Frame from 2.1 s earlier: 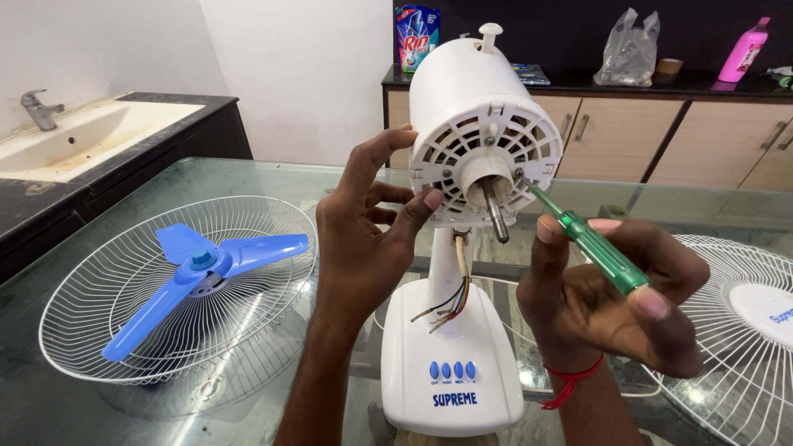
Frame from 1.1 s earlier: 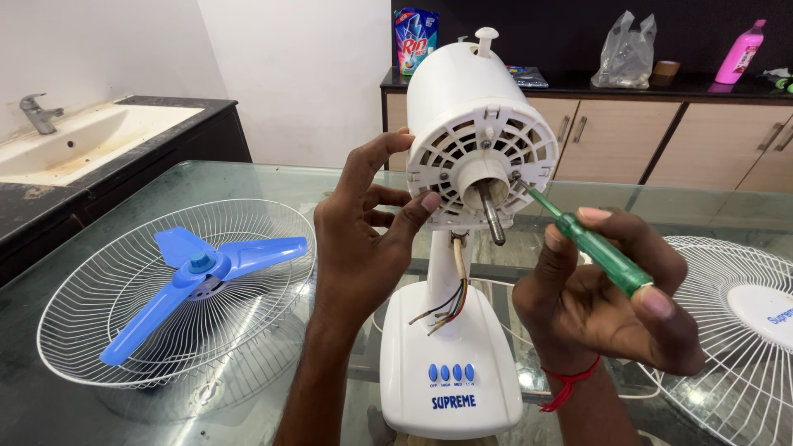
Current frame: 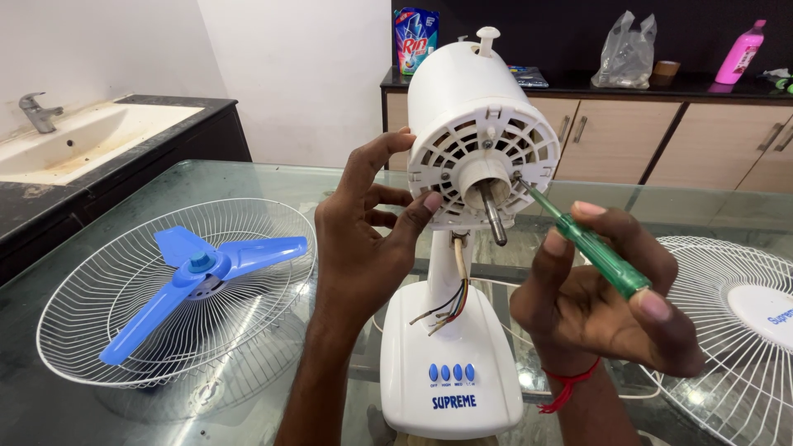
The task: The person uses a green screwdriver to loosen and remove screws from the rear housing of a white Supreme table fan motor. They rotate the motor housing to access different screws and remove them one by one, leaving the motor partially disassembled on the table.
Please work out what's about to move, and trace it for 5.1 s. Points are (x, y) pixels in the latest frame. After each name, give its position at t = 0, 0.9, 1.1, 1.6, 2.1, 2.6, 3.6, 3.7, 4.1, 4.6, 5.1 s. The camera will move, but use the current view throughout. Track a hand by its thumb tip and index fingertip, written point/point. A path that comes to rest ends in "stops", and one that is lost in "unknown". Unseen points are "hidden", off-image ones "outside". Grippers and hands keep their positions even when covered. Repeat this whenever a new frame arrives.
green screwdriver: (591, 247) (599, 246) (602, 244) (603, 244) (592, 244) (595, 235) (598, 227) (598, 227) (599, 226) (599, 229) (586, 236)
left hand: (440, 202)/(409, 138) (453, 208)/(409, 136) (451, 209)/(410, 136) (456, 208)/(409, 136) (475, 210)/(404, 134) (513, 189)/(405, 149) (503, 185)/(406, 150) stops
right hand: (554, 230)/(635, 279) (550, 223)/(645, 280) (558, 221)/(652, 276) (546, 220)/(642, 271) (554, 224)/(636, 278) (543, 214)/(646, 261) (565, 211)/(658, 251) (566, 209)/(658, 249) (552, 207)/(659, 251) (569, 212)/(657, 251) (554, 224)/(631, 255)

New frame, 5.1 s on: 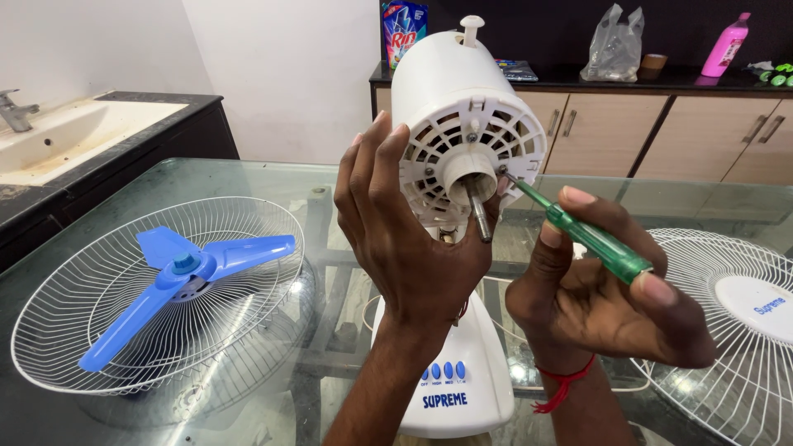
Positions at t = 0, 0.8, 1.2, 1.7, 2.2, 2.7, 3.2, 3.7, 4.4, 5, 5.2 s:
green screwdriver: (585, 234) (658, 224) (581, 226) (571, 218) (560, 216) (556, 220) (586, 232) (665, 252) (604, 266) (554, 293) (595, 278)
white table fan motor housing: (465, 128) (466, 126) (466, 127) (465, 127) (468, 128) (471, 128) (473, 130) (471, 152) stops
small metal screw: (503, 170) (505, 170) (505, 170) (504, 171) (506, 174) (510, 175) (525, 177) (530, 248) (478, 316) hidden hidden
left hand: (493, 184)/(398, 140) (495, 187)/(399, 130) (494, 188)/(399, 131) (494, 188)/(398, 134) (472, 205)/(409, 139) (459, 211)/(410, 138) (450, 222)/(415, 140) (446, 266)/(460, 231) (470, 333)/(465, 309) (356, 320)/(378, 295) (326, 327)/(334, 318)
right hand: (550, 221)/(634, 255) (611, 209)/(709, 234) (543, 190)/(541, 167) (509, 188)/(520, 167) (499, 183)/(523, 173) (500, 181)/(527, 177) (523, 183)/(540, 176) (542, 263)/(558, 241) (504, 312)/(526, 295) (471, 324)/(483, 306) (505, 297)/(520, 284)

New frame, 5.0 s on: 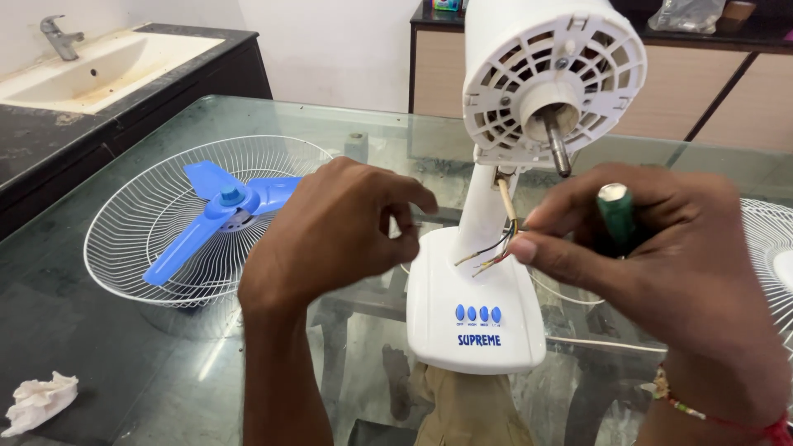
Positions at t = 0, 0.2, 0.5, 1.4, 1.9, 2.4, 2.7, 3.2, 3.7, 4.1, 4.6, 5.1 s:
green screwdriver: (617, 216) (661, 204) (675, 190) (670, 175) (691, 207) (738, 176) (740, 214) (697, 229) (691, 200) (683, 160) (672, 154) (676, 155)
white table fan motor housing: (549, 64) (549, 64) (549, 64) (549, 64) (549, 64) (560, 51) (558, 45) (574, 37) (524, 46) (520, 49) (526, 50) (529, 51)
small metal screw: (506, 102) (506, 102) (506, 102) (506, 102) (506, 102) (506, 102) (506, 102) (506, 102) (506, 102) (506, 102) (576, 116) (578, 116)
left hand: (406, 239)/(428, 217) (370, 250)/(378, 244) (352, 275)/(345, 268) (366, 283)/(353, 280) (432, 176)/(417, 173) (506, 154)/(464, 103) (518, 157)/(464, 92) (527, 140)/(473, 85) (563, 151)/(478, 53) (558, 157)/(488, 56) (576, 156)/(414, 42) (576, 155)/(411, 38)
right hand: (524, 243)/(538, 228) (560, 222)/(577, 210) (576, 199)/(594, 191) (601, 171)/(609, 180) (746, 122)/(661, 177) (762, 169)/(721, 132) (745, 191)/(755, 166) (654, 196)/(763, 216) (670, 176)/(772, 199) (691, 152)/(762, 152) (679, 145)/(738, 135) (677, 143)/(734, 137)

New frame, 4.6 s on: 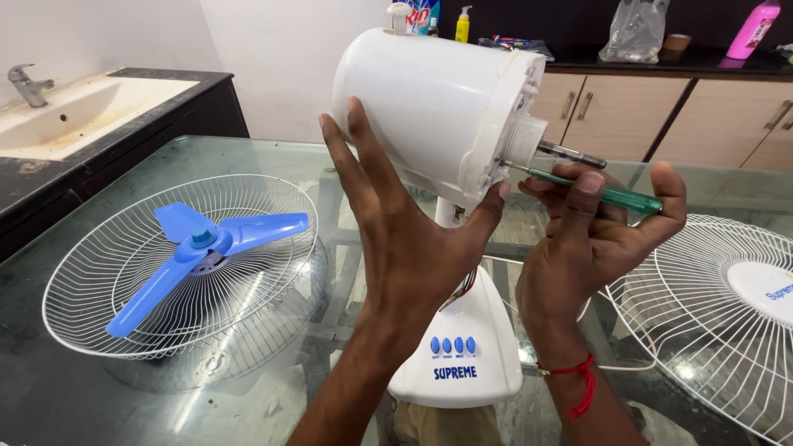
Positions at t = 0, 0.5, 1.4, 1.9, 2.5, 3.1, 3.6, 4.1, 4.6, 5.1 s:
left hand: (508, 197)/(347, 104) (508, 196)/(345, 100) (498, 194)/(352, 101) (498, 194)/(355, 96) (501, 194)/(352, 94) stops
right hand: (597, 184)/(649, 172) (596, 183)/(645, 175) (611, 190)/(662, 169) (607, 186)/(669, 165) (607, 185)/(666, 203) (614, 186)/(669, 202) (623, 182)/(666, 199) (623, 181)/(663, 193) (617, 181)/(668, 184) (622, 177)/(660, 189)

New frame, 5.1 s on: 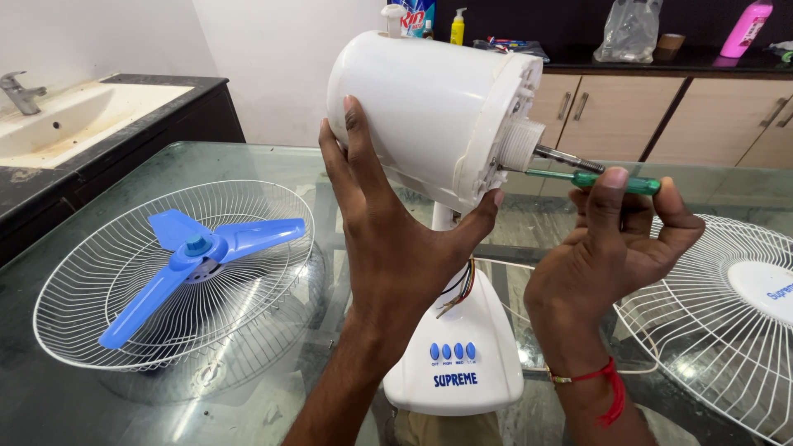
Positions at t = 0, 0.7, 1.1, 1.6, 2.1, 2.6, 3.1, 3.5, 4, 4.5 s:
right hand: (618, 183)/(657, 194) (623, 187)/(664, 191) (622, 184)/(659, 194) (619, 186)/(663, 185) (608, 187)/(668, 185) (605, 189)/(670, 188) (612, 186)/(661, 195) (609, 190)/(672, 183) (613, 192)/(666, 189) (611, 186)/(670, 183)

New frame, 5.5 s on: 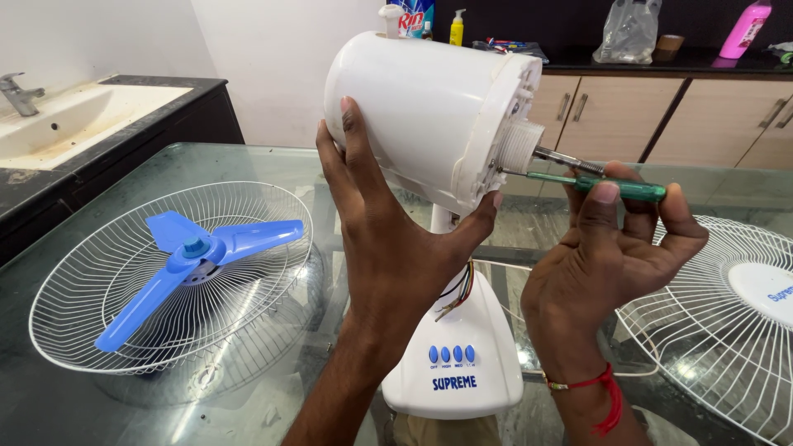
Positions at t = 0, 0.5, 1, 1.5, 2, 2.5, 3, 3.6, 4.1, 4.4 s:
right hand: (610, 191)/(664, 197) (602, 184)/(665, 190) (593, 188)/(669, 190) (613, 183)/(663, 194) (610, 186)/(677, 183) (622, 181)/(666, 191) (617, 184)/(671, 166) (620, 184)/(665, 164) (625, 186)/(668, 168) (623, 182)/(663, 171)

